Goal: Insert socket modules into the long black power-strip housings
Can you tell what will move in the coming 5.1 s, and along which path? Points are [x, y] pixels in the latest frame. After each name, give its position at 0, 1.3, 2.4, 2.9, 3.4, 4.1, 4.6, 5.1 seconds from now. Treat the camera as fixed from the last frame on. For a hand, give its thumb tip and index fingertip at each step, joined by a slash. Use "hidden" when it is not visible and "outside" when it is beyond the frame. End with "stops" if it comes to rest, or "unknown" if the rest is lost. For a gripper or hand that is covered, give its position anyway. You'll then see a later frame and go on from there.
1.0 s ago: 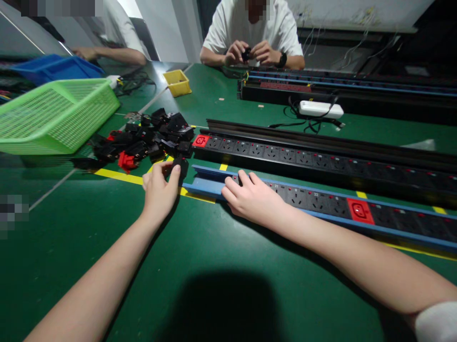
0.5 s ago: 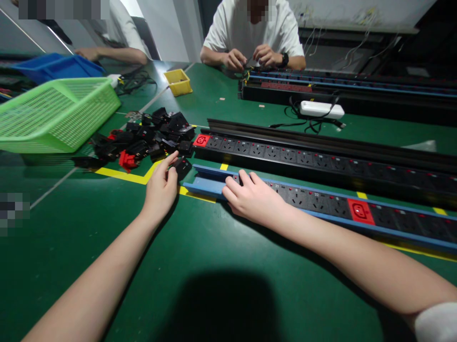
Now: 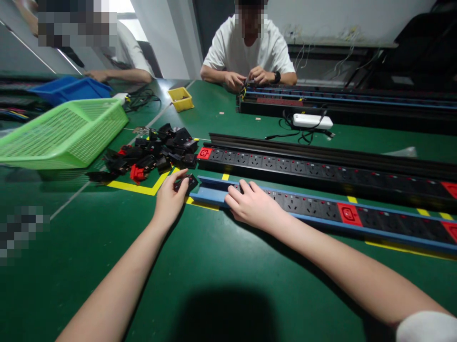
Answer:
left hand: [187, 179]/[188, 170] [183, 176]/[189, 173] [183, 176]/[191, 175] [184, 175]/[193, 177] [185, 174]/[194, 176] [187, 174]/[195, 176] [188, 176]/[196, 175] [192, 178]/[194, 171]
right hand: [233, 205]/[232, 200] [224, 209]/[234, 178] stops

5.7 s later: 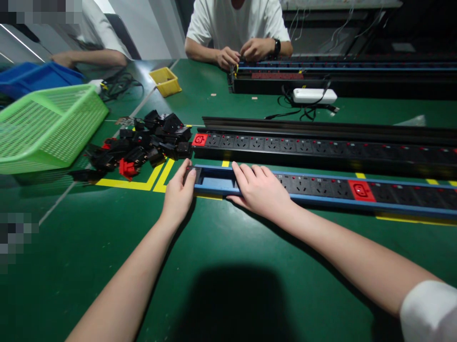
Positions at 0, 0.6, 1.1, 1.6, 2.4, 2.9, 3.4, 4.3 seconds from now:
black socket module: [196, 175] [202, 175] [201, 176] [215, 177] [226, 178] [229, 179] stops
left hand: [194, 170]/[191, 159] [201, 174]/[196, 159] [204, 173]/[193, 172] [207, 175]/[207, 175] [225, 195]/[221, 170] [225, 195]/[226, 170] [225, 196]/[226, 171] [198, 170]/[206, 171]

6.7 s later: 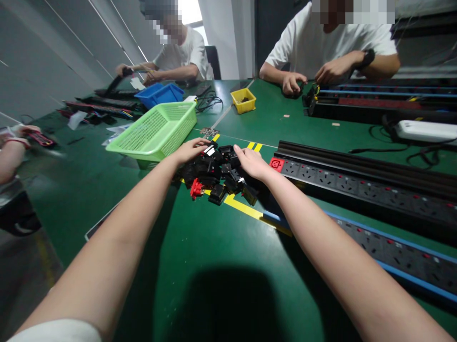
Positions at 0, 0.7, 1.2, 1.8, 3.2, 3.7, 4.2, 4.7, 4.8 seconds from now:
black socket module: hidden hidden hidden [249, 194] [255, 197] [257, 199] [256, 198] [261, 200] [260, 200]
pile of black and red socket modules: [216, 172] [217, 183] [215, 183] [218, 190] [228, 190] stops
left hand: [210, 148]/[212, 144] [208, 155]/[212, 153] [193, 166]/[193, 165] [248, 197]/[244, 187] [255, 200]/[256, 186] [258, 202]/[259, 190] [253, 204]/[258, 191] [256, 205]/[263, 196] [257, 206]/[262, 196]

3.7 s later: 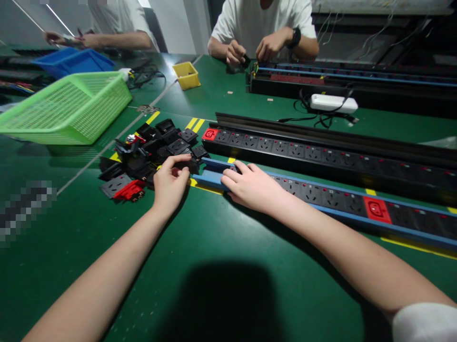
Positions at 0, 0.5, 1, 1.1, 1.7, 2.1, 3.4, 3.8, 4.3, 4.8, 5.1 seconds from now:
black socket module: [188, 166] [188, 166] [192, 167] [192, 167] [188, 171] [192, 167] [192, 168] [196, 164] [196, 165] [201, 167] [201, 167]
left hand: [189, 169]/[190, 158] [184, 171]/[189, 159] [187, 172]/[194, 163] [188, 173]/[194, 163] [186, 175]/[186, 168] [191, 173]/[183, 159] [186, 160]/[193, 156] [190, 157]/[195, 151] [190, 157]/[193, 153] [198, 163]/[199, 157] [202, 165]/[194, 160]
right hand: [230, 190]/[228, 183] [230, 189]/[227, 183] [230, 189]/[227, 184] [230, 189]/[227, 184] [230, 189]/[227, 183] [231, 189]/[227, 184] [230, 189]/[228, 183] [230, 189]/[226, 182] [231, 190]/[226, 160] [230, 190]/[231, 162] [231, 190]/[231, 161]

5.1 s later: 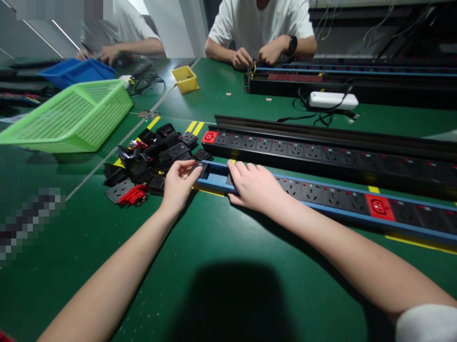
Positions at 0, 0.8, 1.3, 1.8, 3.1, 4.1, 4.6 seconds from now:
black socket module: [201, 170] [206, 171] [222, 174] [222, 174] hidden hidden hidden
left hand: [203, 168]/[195, 163] [209, 171]/[199, 169] [216, 176]/[215, 167] [211, 178]/[216, 170] [186, 163]/[196, 168] [197, 169]/[200, 157] [194, 169]/[197, 164]
right hand: [231, 192]/[231, 163] [232, 191]/[231, 163] [232, 191]/[230, 163] [232, 192]/[231, 163] [234, 189]/[223, 178] [230, 190]/[228, 184] [231, 190]/[229, 184]

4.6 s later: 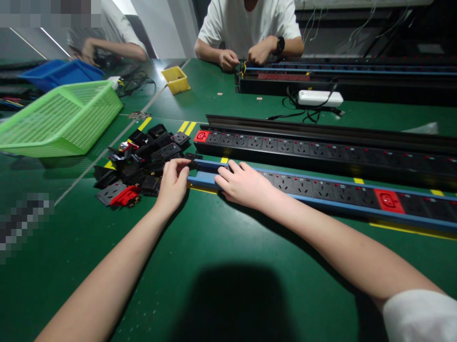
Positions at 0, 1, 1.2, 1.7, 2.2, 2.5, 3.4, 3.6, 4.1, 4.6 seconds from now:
black socket module: [191, 165] [191, 170] [191, 171] [182, 171] [175, 172] [181, 171] [187, 173] stops
left hand: [186, 168]/[190, 163] [185, 166]/[193, 164] [184, 166]/[191, 165] [191, 169]/[182, 166] [177, 169]/[168, 163] [170, 161]/[178, 156] [182, 164]/[186, 161] [182, 164]/[186, 161] [181, 163]/[188, 159] [183, 164]/[188, 157]
right hand: [223, 187]/[221, 181] [224, 187]/[222, 183] [223, 187]/[223, 184] [224, 186]/[224, 183] [224, 187]/[224, 182] [224, 190]/[223, 185] [222, 192]/[223, 189] [223, 192]/[217, 183] [223, 194]/[221, 166] [223, 194]/[221, 166]

